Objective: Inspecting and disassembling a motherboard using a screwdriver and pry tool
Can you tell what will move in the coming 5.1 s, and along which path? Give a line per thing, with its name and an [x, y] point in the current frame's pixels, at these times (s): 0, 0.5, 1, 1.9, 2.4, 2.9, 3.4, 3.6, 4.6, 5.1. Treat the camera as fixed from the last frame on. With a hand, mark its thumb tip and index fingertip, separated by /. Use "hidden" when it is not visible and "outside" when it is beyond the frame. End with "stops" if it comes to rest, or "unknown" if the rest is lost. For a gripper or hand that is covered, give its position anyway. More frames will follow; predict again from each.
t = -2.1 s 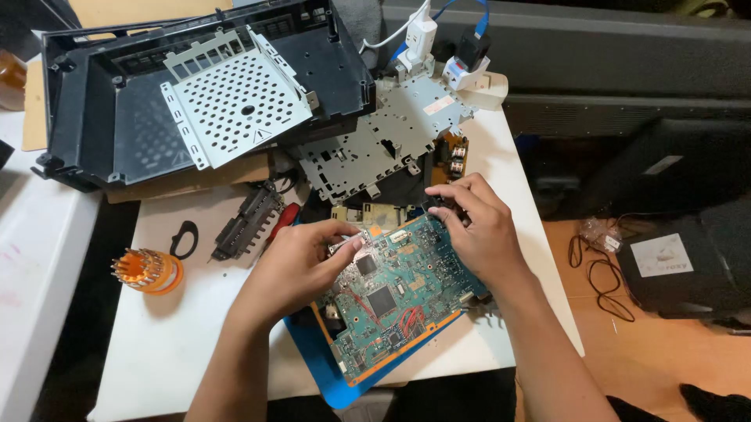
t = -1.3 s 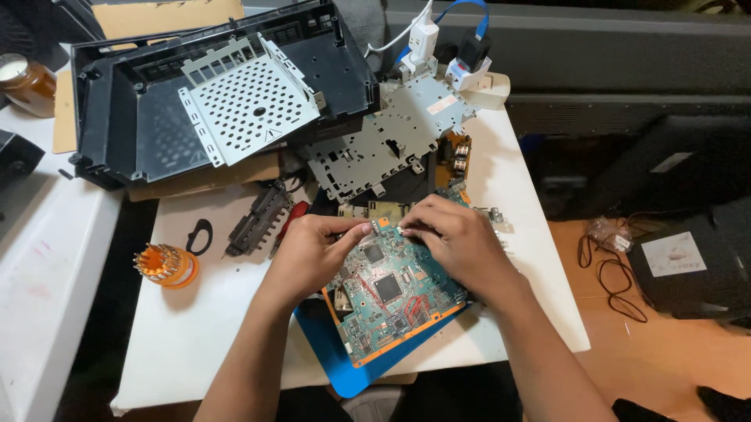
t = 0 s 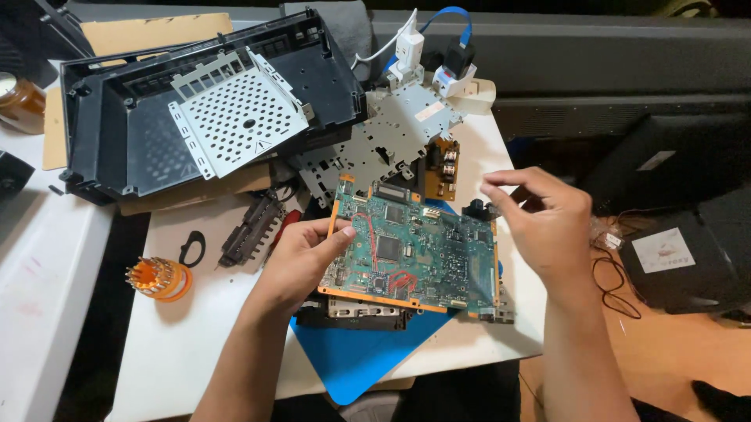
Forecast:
green motherboard: [413, 252] [417, 236] [422, 240] [454, 221] [453, 223] [431, 232] [433, 241] [438, 240] [435, 237] [423, 238]
left hand: [348, 230]/[361, 231] [336, 219]/[347, 218] [341, 219]/[347, 215] [381, 272]/[375, 249] [379, 244]/[368, 223] [359, 236]/[337, 220] [363, 233]/[342, 185] [305, 248]/[350, 209] [338, 238]/[336, 267] [342, 224]/[338, 254]
right hand: [483, 187]/[483, 176] [487, 237]/[498, 200] [504, 236]/[496, 228] [525, 221]/[505, 218] [538, 219]/[510, 221] [516, 232]/[493, 224] [545, 248]/[503, 227] [572, 244]/[552, 202] [551, 222]/[541, 235] [500, 236]/[516, 226]

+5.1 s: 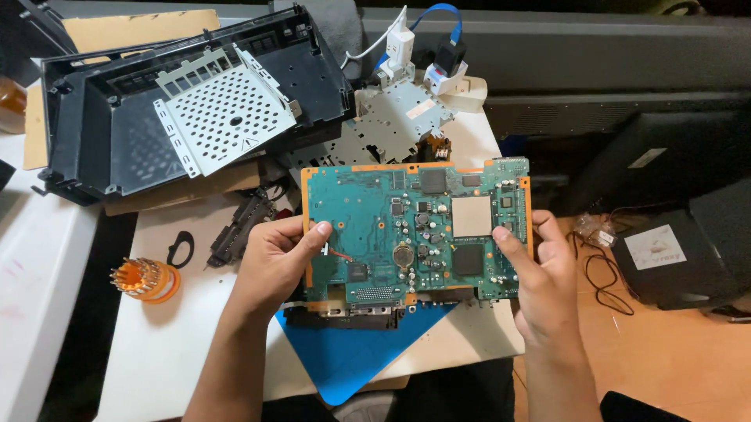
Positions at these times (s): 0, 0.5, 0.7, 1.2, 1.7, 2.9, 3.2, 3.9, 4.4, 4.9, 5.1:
green motherboard: [414, 234] [409, 237] [411, 236] [408, 234] [406, 235] [401, 230] [397, 229] stops
left hand: [332, 222]/[328, 252] [336, 219]/[335, 235] [344, 234]/[331, 237] [331, 231]/[321, 241] [330, 231]/[318, 238] [331, 223]/[329, 228] stops
right hand: [492, 232]/[508, 222] [507, 238]/[512, 228] [503, 241]/[511, 228] [507, 250]/[509, 241] [507, 248]/[508, 243] [387, 265]/[380, 257] [384, 266]/[385, 268] [371, 294]/[388, 276] [375, 291]/[390, 279] [378, 295]/[379, 264] [382, 288]/[378, 262]

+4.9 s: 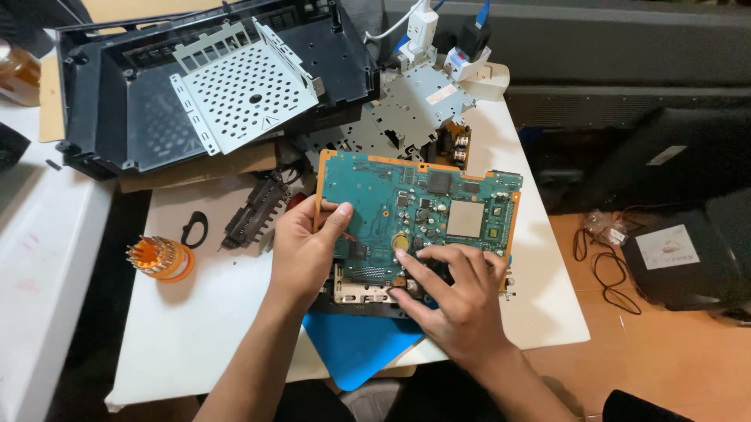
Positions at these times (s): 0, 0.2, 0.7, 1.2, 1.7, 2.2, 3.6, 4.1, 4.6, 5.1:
black plastic port assembly: [255, 212] [255, 212] [255, 212] [255, 212] [255, 212] [255, 212] [226, 223] [224, 223] [224, 223] [212, 222]
left hand: [349, 207]/[350, 215] [349, 204]/[347, 215] [331, 204]/[322, 181] [286, 237]/[291, 222] [276, 236]/[277, 217] [296, 240]/[303, 230] [301, 192]/[300, 173] [303, 183]/[292, 161] [298, 186]/[289, 174] [293, 198]/[285, 184]
right hand: [396, 285]/[400, 254] [400, 278]/[398, 251] [417, 274]/[401, 253] [422, 276]/[404, 255] [428, 275]/[411, 256] [439, 270]/[423, 255] [392, 277]/[401, 228] [337, 271]/[336, 215] [344, 262]/[334, 215] [345, 261]/[333, 215]

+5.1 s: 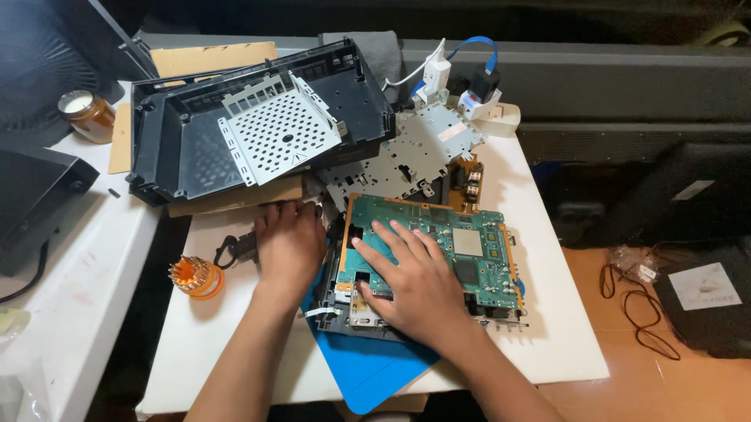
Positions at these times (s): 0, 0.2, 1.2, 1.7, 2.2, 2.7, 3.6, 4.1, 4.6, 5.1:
green motherboard: [426, 247] [425, 246] [422, 248] [424, 246] [424, 246] [424, 249] [428, 252] [429, 253] [401, 230] [379, 238]
metal shield with heat sink: [365, 312] [365, 312] [365, 312] [365, 312] [365, 312] [365, 312] [365, 312] [365, 312] [365, 312] [446, 309]
left hand: [317, 225]/[310, 212] [318, 225]/[307, 213] [325, 223]/[315, 206] [326, 224]/[320, 209] [327, 224]/[320, 206] [318, 225]/[323, 203] [321, 228]/[315, 208] [321, 229]/[320, 214] [334, 235]/[333, 203] [315, 233]/[314, 206]
right hand: [363, 285]/[353, 242] [363, 286]/[353, 241] [421, 314]/[422, 261] [436, 290]/[419, 257] [436, 293]/[420, 251] [439, 295]/[425, 255] [498, 248]/[523, 215] [509, 245]/[517, 214] [494, 221]/[504, 192] [491, 249]/[494, 228]

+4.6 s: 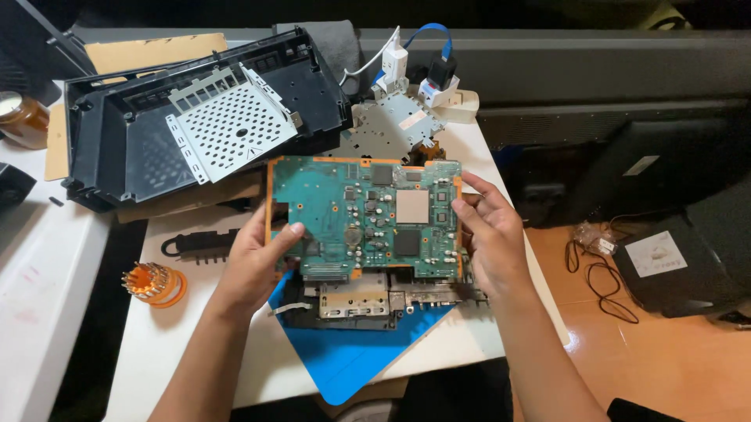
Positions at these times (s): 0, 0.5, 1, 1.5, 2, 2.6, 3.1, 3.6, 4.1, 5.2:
green motherboard: [364, 219] [345, 229] [356, 250] [366, 249] [351, 248] [382, 290] [363, 225] [366, 226] [396, 257] [435, 243]
metal shield with heat sink: [393, 293] [412, 292] [472, 269] [497, 261] [451, 156] [435, 215] [388, 306] [384, 303] [383, 311] [383, 311]
left hand: [297, 228]/[294, 197] [277, 228]/[275, 201] [280, 244]/[284, 215] [271, 236]/[282, 196] [254, 233]/[263, 186] [295, 259]/[311, 211] [252, 223]/[276, 182] [255, 228]/[275, 191] [320, 260]/[323, 203] [278, 249]/[261, 254]
right hand: [453, 203]/[462, 174] [455, 232]/[457, 211] [477, 226]/[480, 216] [506, 215]/[512, 204] [527, 159]/[531, 156] [493, 192]/[496, 183] [462, 236]/[464, 225] [454, 242]/[458, 231] [527, 223]/[474, 231] [548, 249]/[489, 226]

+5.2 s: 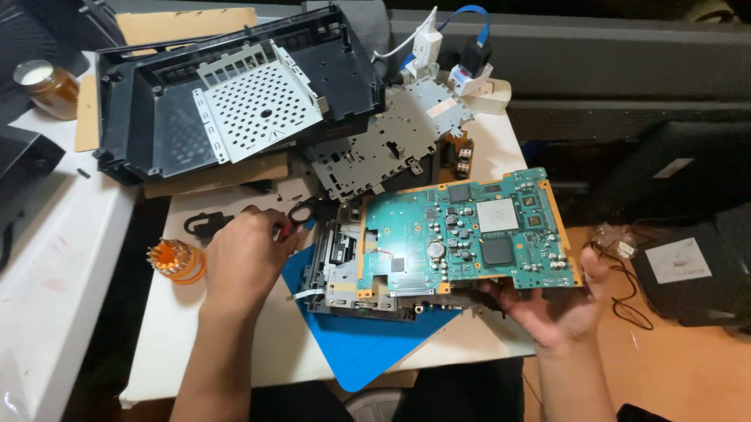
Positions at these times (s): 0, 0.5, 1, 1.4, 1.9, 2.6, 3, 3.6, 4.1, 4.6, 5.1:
green motherboard: [464, 237] [460, 232] [447, 243] [444, 242] [435, 239] [433, 235] [434, 235] [434, 238] [432, 245] [441, 242] [440, 240]
red-handled screwdriver: [285, 231] [292, 230] [277, 211] [253, 213] [383, 251] [380, 251] [386, 285] [385, 287] [245, 224] [304, 216] [305, 220]
left hand: [301, 232]/[284, 237] [300, 228]/[292, 223] [298, 219]/[289, 193] [271, 194]/[280, 195] [384, 252]/[385, 248] [406, 258]/[395, 249] [413, 281]/[400, 282] [411, 276]/[397, 283] [264, 204]/[250, 208] [306, 223]/[304, 219] [312, 227]/[301, 226]
right hand: [587, 250]/[522, 222] [503, 298]/[530, 319] [490, 287]/[488, 289] [488, 289]/[482, 291] [463, 276]/[468, 240] [456, 276]/[458, 242] [457, 274]/[464, 237] [455, 274]/[461, 238] [463, 271]/[472, 250] [473, 269]/[480, 268] [471, 271]/[481, 274]

